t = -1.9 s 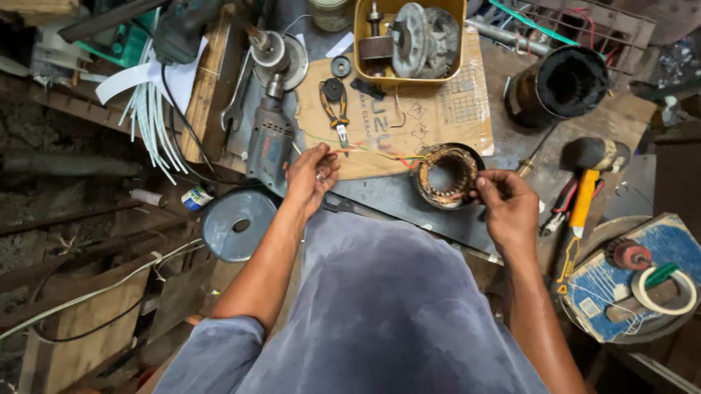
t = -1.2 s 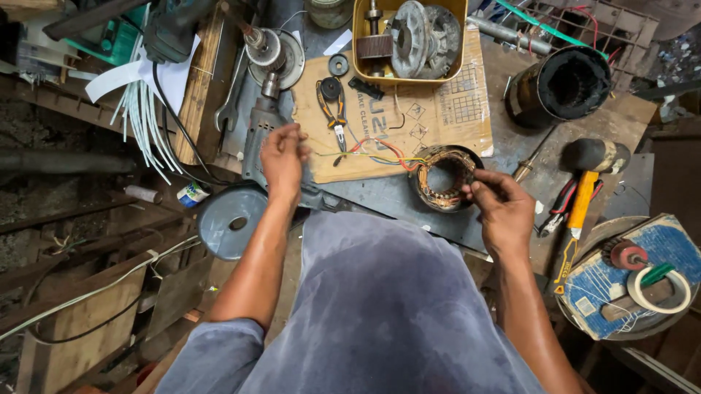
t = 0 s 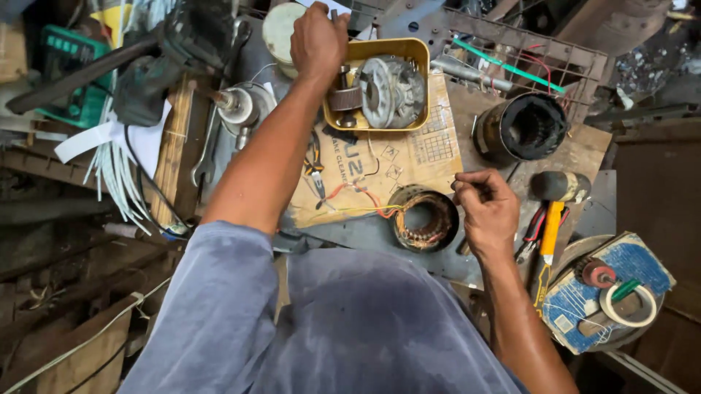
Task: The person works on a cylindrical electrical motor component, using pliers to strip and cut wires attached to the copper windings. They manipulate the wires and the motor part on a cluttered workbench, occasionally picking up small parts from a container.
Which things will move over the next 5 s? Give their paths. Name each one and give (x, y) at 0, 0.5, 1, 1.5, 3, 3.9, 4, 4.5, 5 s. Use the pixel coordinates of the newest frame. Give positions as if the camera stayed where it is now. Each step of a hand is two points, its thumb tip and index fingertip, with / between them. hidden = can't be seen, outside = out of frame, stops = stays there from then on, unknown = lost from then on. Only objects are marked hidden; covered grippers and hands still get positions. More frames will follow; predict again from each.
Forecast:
small round metal part: (333, 14) (346, 65) (354, 83) (351, 75) (348, 75) (351, 82) (354, 85) hidden hidden
left hand: (342, 18)/(327, 13) (363, 66)/(358, 54) (353, 95)/(355, 83) (350, 79)/(350, 85) (346, 79)/(340, 88) (352, 91)/(350, 81) (355, 94)/(351, 85) (353, 94)/(353, 100) (347, 91)/(348, 91)
right hand: (462, 188)/(460, 182) (412, 107)/(417, 94) (364, 85)/(364, 74) (359, 77)/(357, 70) (356, 77)/(356, 77) (363, 86)/(357, 76) (366, 91)/(360, 81) (363, 91)/(367, 83) (360, 82)/(366, 84)

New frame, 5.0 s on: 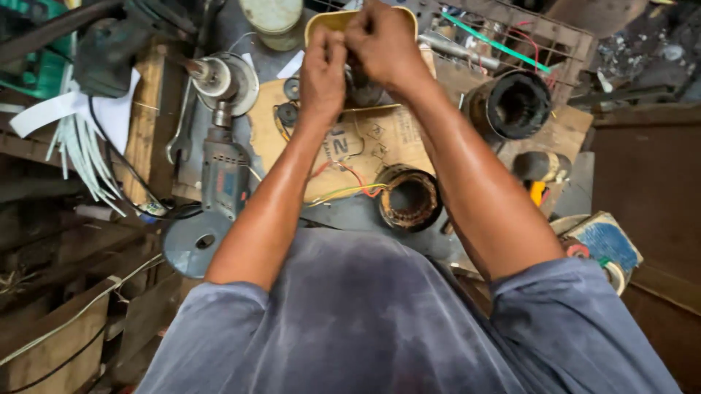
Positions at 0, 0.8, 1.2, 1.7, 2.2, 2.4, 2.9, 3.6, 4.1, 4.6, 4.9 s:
left hand: (339, 42)/(340, 44) (351, 51)/(348, 46) (354, 51)/(351, 50) (350, 44)/(349, 46) (343, 44)/(344, 48) (336, 28)/(345, 39) (350, 40)/(362, 25) (348, 47)/(358, 31) (350, 43)/(357, 41) (337, 30)/(336, 30) (334, 35)/(326, 31)
right hand: (352, 34)/(358, 37) (355, 44)/(355, 41) (359, 42)/(360, 40) (358, 47)/(358, 39) (363, 49)/(364, 42) (362, 52)/(362, 43) (386, 68)/(386, 57) (413, 107)/(413, 96) (472, 221)/(473, 214) (465, 228)/(467, 220) (460, 228)/(459, 220)

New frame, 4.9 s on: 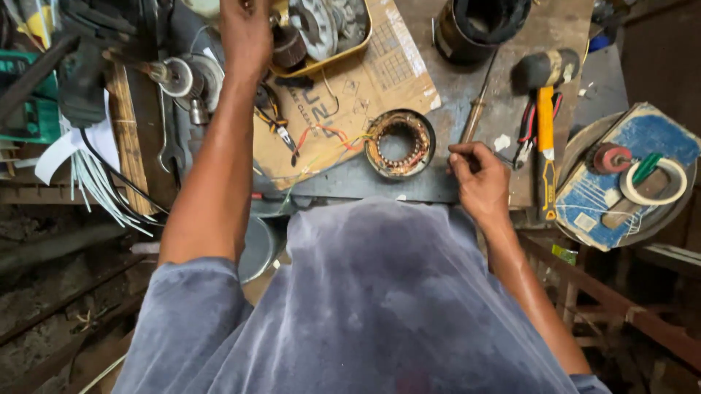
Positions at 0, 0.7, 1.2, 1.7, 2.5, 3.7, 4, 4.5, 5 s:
motor stator with copper windings and lead wires: (400, 143) (408, 132) (406, 137) (408, 136) (410, 135) stops
red and black cutting pliers: (528, 131) (528, 131) (534, 126) (551, 175) (462, 166) (419, 134) (417, 133) (454, 113) (422, 127)
left hand: outside (385, 130)/(384, 119) (386, 134)/(378, 112) (382, 129)/(365, 129) (375, 140)/(368, 133) stops
right hand: (455, 160)/(453, 153) (449, 156)/(448, 150) (511, 156)/(534, 154) (597, 155)/(608, 156) (460, 165)/(457, 132) (436, 154)/(436, 149) (433, 150)/(437, 147) (450, 148)/(461, 121) (435, 147)/(438, 144)

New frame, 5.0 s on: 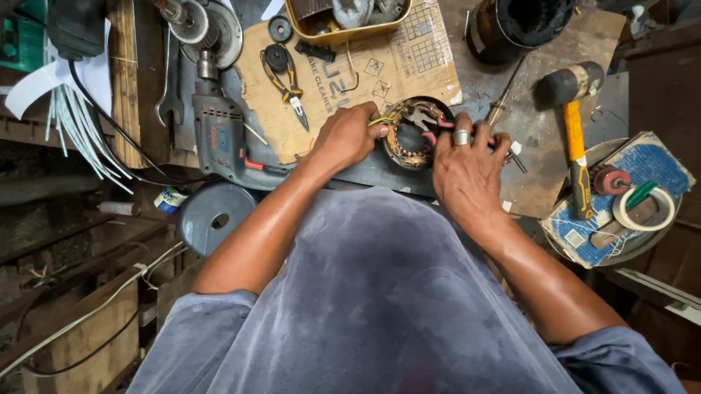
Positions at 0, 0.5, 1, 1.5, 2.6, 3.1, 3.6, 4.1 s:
red and black cutting pliers: (435, 128) (471, 124) (424, 151) (422, 152) (420, 165) (496, 183) (442, 174) (433, 167)
left hand: (384, 132)/(375, 131) (382, 133)/(374, 135) (382, 123)/(377, 137) (380, 124)/(378, 140) (379, 121)/(378, 137) (386, 113)/(371, 137) (390, 132)/(372, 130) (387, 133)/(372, 128)
right hand: (446, 151)/(449, 148) (468, 154)/(464, 121) (441, 171)/(432, 158) (431, 165)/(435, 160) (428, 184)/(434, 182) (474, 209)/(479, 176) (453, 191)/(452, 189) (453, 179)/(450, 166)

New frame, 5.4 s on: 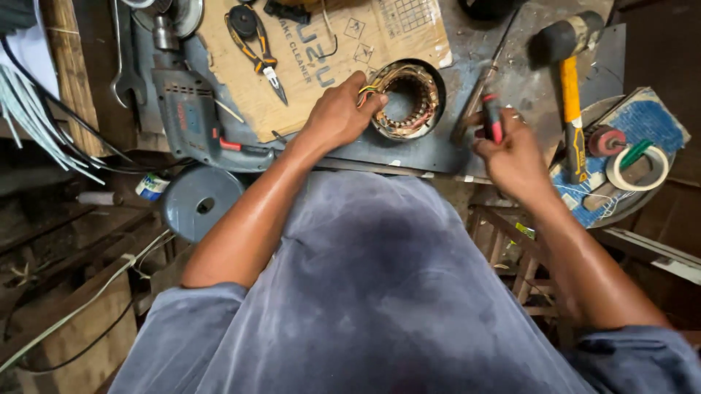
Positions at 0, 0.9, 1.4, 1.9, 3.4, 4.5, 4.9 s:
red and black cutting pliers: (492, 115) (465, 127) (458, 128) (455, 126) (454, 112) (452, 99) (438, 92)
left hand: (381, 99)/(365, 92) (390, 106)/(368, 104) (392, 101)/(364, 92) (408, 70)/(399, 64) (400, 85)/(387, 75) (398, 93)/(388, 76) (397, 95)/(388, 75)
right hand: (480, 147)/(470, 125) (478, 164)/(478, 150) (460, 146)/(470, 151) (458, 149)/(471, 152) (466, 137)/(476, 128) (463, 123)/(470, 117) (452, 102)/(456, 107)

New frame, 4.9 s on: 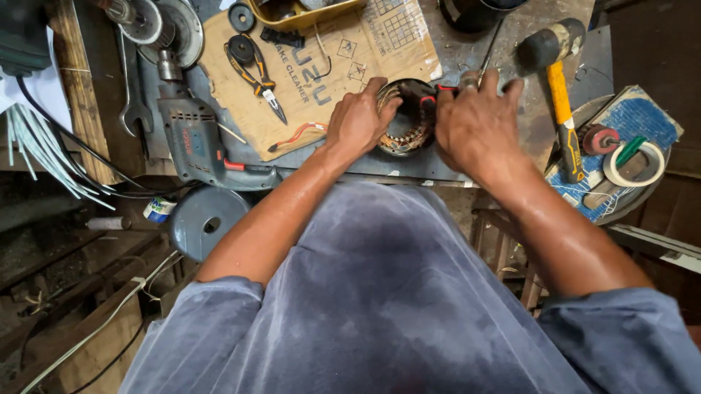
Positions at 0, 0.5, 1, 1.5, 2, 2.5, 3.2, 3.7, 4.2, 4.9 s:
motor stator with copper windings and lead wires: (406, 117) (412, 113) (413, 104) (411, 105) (401, 97) (404, 96) (405, 102) stops
red and black cutting pliers: (434, 98) (485, 107) (475, 127) (464, 115) (440, 106) (443, 129) (421, 110) (432, 139) (416, 157) (428, 149)
left hand: (395, 102)/(385, 85) (406, 95)/(407, 79) (382, 109)/(373, 102) (377, 98)/(369, 106) (371, 71)/(364, 74) (390, 99)/(376, 49) (317, 106)/(310, 86) (325, 82)/(316, 72) (329, 86)/(320, 76) (323, 89)/(311, 83)
right hand: (448, 108)/(451, 112) (474, 146)/(474, 122) (459, 154)/(459, 143) (446, 133)/(458, 136) (417, 119)/(421, 117) (429, 146)/(432, 156) (440, 137)/(440, 127) (426, 150)/(427, 160) (411, 173)/(408, 178) (430, 169)/(421, 169)

